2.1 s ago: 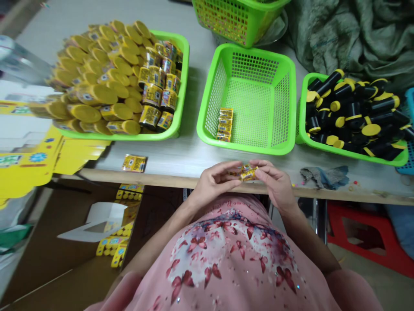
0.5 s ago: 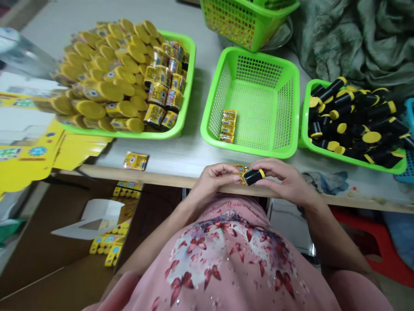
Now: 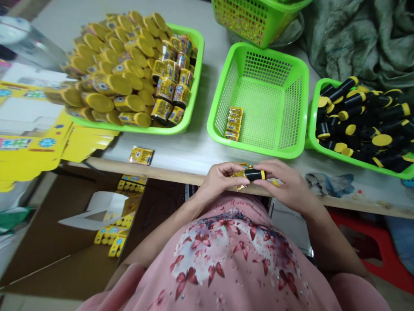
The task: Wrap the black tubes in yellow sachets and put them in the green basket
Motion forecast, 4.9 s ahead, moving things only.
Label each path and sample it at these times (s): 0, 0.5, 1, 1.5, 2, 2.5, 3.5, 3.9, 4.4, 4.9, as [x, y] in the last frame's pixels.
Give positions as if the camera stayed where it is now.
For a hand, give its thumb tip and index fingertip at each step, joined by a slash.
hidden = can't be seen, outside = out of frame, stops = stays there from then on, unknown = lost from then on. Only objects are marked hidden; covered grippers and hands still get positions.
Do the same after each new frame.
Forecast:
yellow printed sachet sleeve: [240, 179] [242, 175] [248, 177] [247, 181] [245, 179] [244, 173] [237, 106] [237, 104] [243, 93] [226, 150]
black tube with yellow cap: [255, 175] [246, 169] [249, 174] [249, 178] [246, 177] [244, 170] [237, 106] [237, 104] [243, 93] [226, 150]
left hand: [250, 183]/[245, 173] [252, 172]/[250, 164] [250, 171]/[255, 175] [253, 179]/[251, 174] [250, 173]/[252, 172] [253, 176]/[244, 159] [233, 171]/[232, 163] [237, 172]/[235, 165] [224, 163]/[224, 158] [217, 147]/[225, 143]
right hand: [257, 181]/[251, 169] [239, 200]/[246, 158] [246, 184]/[253, 160] [248, 187]/[252, 166] [245, 184]/[250, 164] [244, 181]/[244, 163] [239, 104]/[239, 100] [255, 106]/[251, 102] [240, 99]/[236, 99] [228, 154]/[220, 149]

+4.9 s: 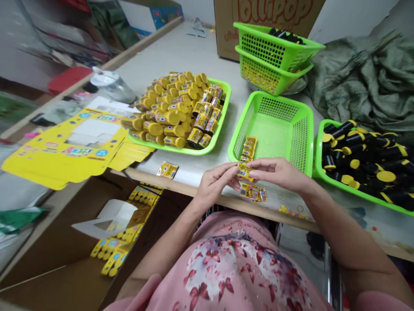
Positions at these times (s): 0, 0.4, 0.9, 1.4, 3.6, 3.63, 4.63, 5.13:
yellow printed sachet sleeve: [245, 172] [248, 170] [252, 136] [253, 132] stops
black tube with yellow cap: [245, 172] [248, 170] [252, 136] [253, 132] stops
black tube with yellow cap: hidden hidden hidden hidden hidden hidden [342, 160] [276, 199]
left hand: [240, 169]/[244, 166] [234, 170]/[239, 163] [236, 188]/[237, 182] [297, 209]/[308, 209] [273, 200]/[263, 196] [273, 200]/[263, 196] [263, 195]/[255, 191] [263, 198]/[257, 194]
right hand: [248, 176]/[240, 171] [253, 164]/[244, 162] [252, 135]/[252, 130] [331, 191]/[328, 196] [257, 189]/[259, 189] [259, 190]/[261, 189] [332, 164]/[337, 153] [280, 205]/[275, 192]

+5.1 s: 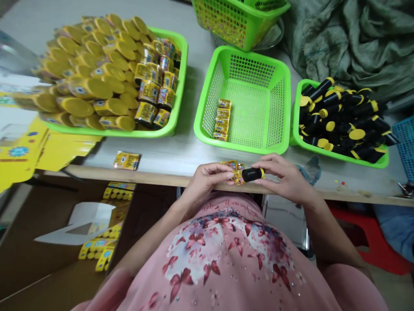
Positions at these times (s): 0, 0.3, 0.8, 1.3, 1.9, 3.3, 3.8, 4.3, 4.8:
black tube with yellow cap: [252, 175] [250, 176] [248, 172] [250, 174] [249, 177] [239, 172] [238, 171] [242, 175] [239, 178]
left hand: [237, 176]/[233, 172] [239, 177]/[235, 173] [241, 180]/[238, 172] [238, 177]/[237, 179] [234, 182]/[233, 174] [242, 175]/[240, 162] [244, 180]/[237, 159] [240, 172]/[246, 177] [244, 180]/[241, 171]
right hand: [257, 180]/[250, 168] [254, 180]/[244, 168] [251, 179]/[243, 165] [253, 181]/[247, 167] [253, 184]/[248, 168] [231, 187]/[241, 157] [244, 172]/[246, 164] [237, 185]/[245, 161] [237, 185]/[240, 168]

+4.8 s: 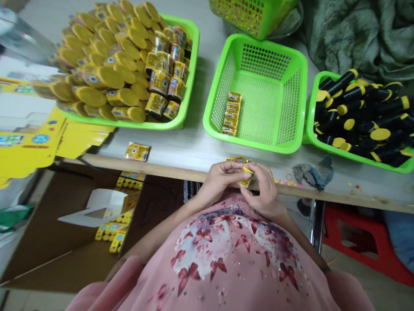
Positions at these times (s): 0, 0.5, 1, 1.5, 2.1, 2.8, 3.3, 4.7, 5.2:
yellow printed sachet sleeve: [246, 177] [242, 151] [237, 92] [237, 88] stops
black tube with yellow cap: [247, 175] [242, 151] [237, 92] [237, 88] stops
yellow printed sachet sleeve: hidden hidden hidden [234, 163] [246, 164] [250, 169] [250, 173] [245, 181] [246, 168]
black tube with yellow cap: hidden hidden hidden hidden hidden hidden [299, 153] [254, 175] [250, 164]
left hand: [252, 177]/[249, 168] [235, 175]/[234, 155] [222, 164]/[223, 156] [225, 160]/[223, 154] [246, 162]/[244, 170] [252, 172]/[245, 169] [249, 176]/[245, 173] [254, 176]/[255, 173] [256, 173]/[248, 160]
right hand: [244, 182]/[249, 164] [252, 152]/[243, 141] [239, 90]/[239, 84] [243, 169]/[234, 164] [249, 165]/[249, 154] [344, 128]/[345, 119] [306, 156]/[306, 142] [261, 180]/[253, 163] [244, 178]/[253, 154]

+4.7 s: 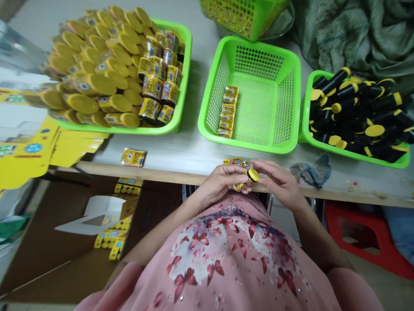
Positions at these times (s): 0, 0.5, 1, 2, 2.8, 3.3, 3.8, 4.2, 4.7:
yellow printed sachet sleeve: [242, 183] [243, 170] [245, 181] [241, 174] [240, 181] [240, 180] [243, 180] [241, 186] [240, 180]
black tube with yellow cap: [250, 177] [247, 166] [246, 176] [241, 171] [241, 176] [240, 174] [247, 177] [244, 182] [241, 176]
left hand: [251, 179]/[252, 175] [253, 175]/[245, 162] [248, 177]/[250, 176] [249, 175]/[245, 167] [247, 180]/[243, 172] [237, 179]/[239, 174] [246, 174]/[246, 176] [250, 181]/[249, 179] [245, 175]/[247, 177]
right hand: [258, 182]/[250, 166] [241, 181]/[249, 157] [244, 186]/[247, 164] [241, 182]/[242, 162] [239, 185]/[238, 168] [239, 182]/[240, 160] [246, 186]/[250, 168] [244, 189]/[248, 168] [241, 184]/[245, 163]

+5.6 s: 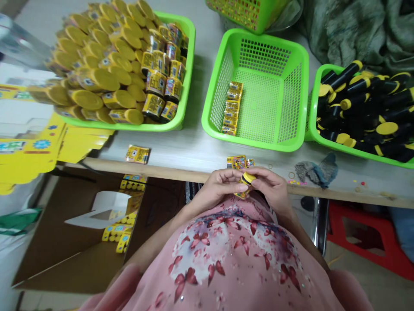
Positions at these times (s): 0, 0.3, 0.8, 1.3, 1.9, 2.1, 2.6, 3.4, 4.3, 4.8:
yellow printed sachet sleeve: [243, 189] [240, 170] [244, 182] [244, 183] [241, 180] [244, 172] [249, 138] hidden hidden hidden
black tube with yellow cap: [246, 181] [243, 167] [245, 179] [245, 180] [242, 176] [245, 170] [249, 138] hidden hidden hidden
yellow printed sachet sleeve: hidden hidden hidden hidden hidden hidden hidden hidden [244, 163] [233, 163]
left hand: [251, 189]/[250, 181] [251, 178]/[241, 166] [243, 172]/[252, 175] [250, 176]/[248, 172] [253, 180]/[246, 171] [252, 180]/[247, 162] [228, 175]/[230, 155] [226, 167]/[233, 161] [244, 155]/[245, 162] [238, 171]/[235, 167]
right hand: [250, 180]/[245, 173] [236, 184]/[247, 159] [242, 189]/[252, 163] [245, 187]/[245, 165] [244, 186]/[239, 167] [246, 179]/[246, 161] [252, 141]/[242, 133] [304, 85]/[297, 87] [276, 172]/[271, 160] [243, 169]/[232, 163]

